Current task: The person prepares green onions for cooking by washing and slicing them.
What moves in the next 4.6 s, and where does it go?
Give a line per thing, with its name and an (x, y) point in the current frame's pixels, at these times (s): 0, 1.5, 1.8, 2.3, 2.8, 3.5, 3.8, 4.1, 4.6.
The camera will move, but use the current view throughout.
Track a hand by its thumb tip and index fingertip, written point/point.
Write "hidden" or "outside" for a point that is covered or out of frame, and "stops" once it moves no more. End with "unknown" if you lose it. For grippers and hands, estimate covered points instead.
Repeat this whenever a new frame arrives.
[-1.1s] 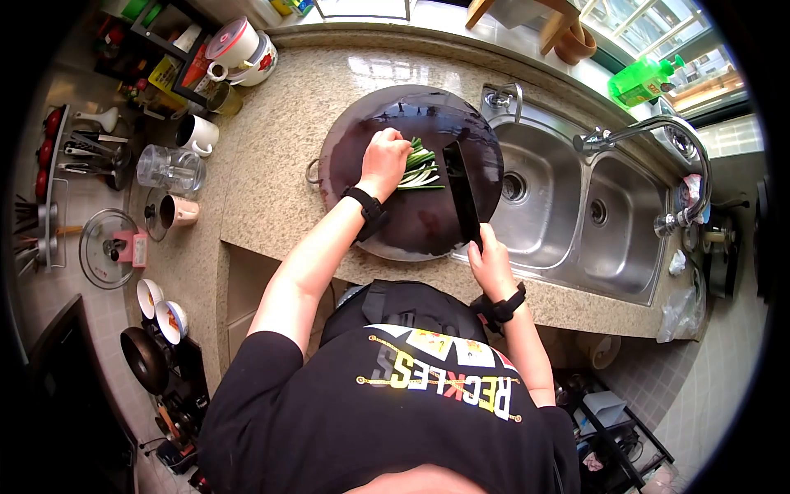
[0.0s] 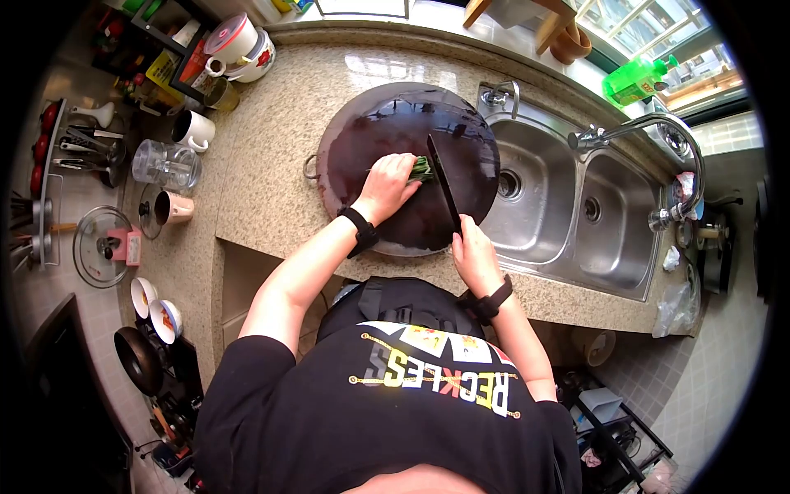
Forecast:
black cleaver knife: (446, 188) (444, 196) (445, 196) (441, 201) (442, 192) (434, 187) (430, 174) (439, 178) (425, 167)
left hand: (417, 180)/(416, 156) (415, 177)/(416, 170) stops
right hand: (457, 231)/(462, 216) (461, 238)/(463, 222) (465, 240)/(467, 223) (463, 244)/(464, 225) (466, 241)/(468, 223) (465, 234)/(466, 225) (455, 218)/(458, 212) (461, 226)/(467, 219) (455, 214)/(458, 209)

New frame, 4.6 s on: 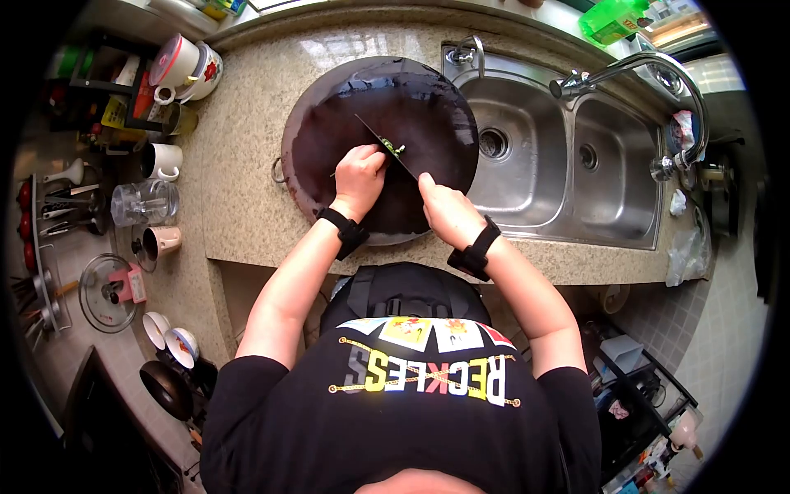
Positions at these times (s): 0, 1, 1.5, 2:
black cleaver knife: (390, 149) (398, 163) (392, 147) (399, 166)
right hand: (432, 195)/(435, 189) (440, 208)/(442, 200) (428, 189)/(432, 182) (444, 211)/(446, 204)

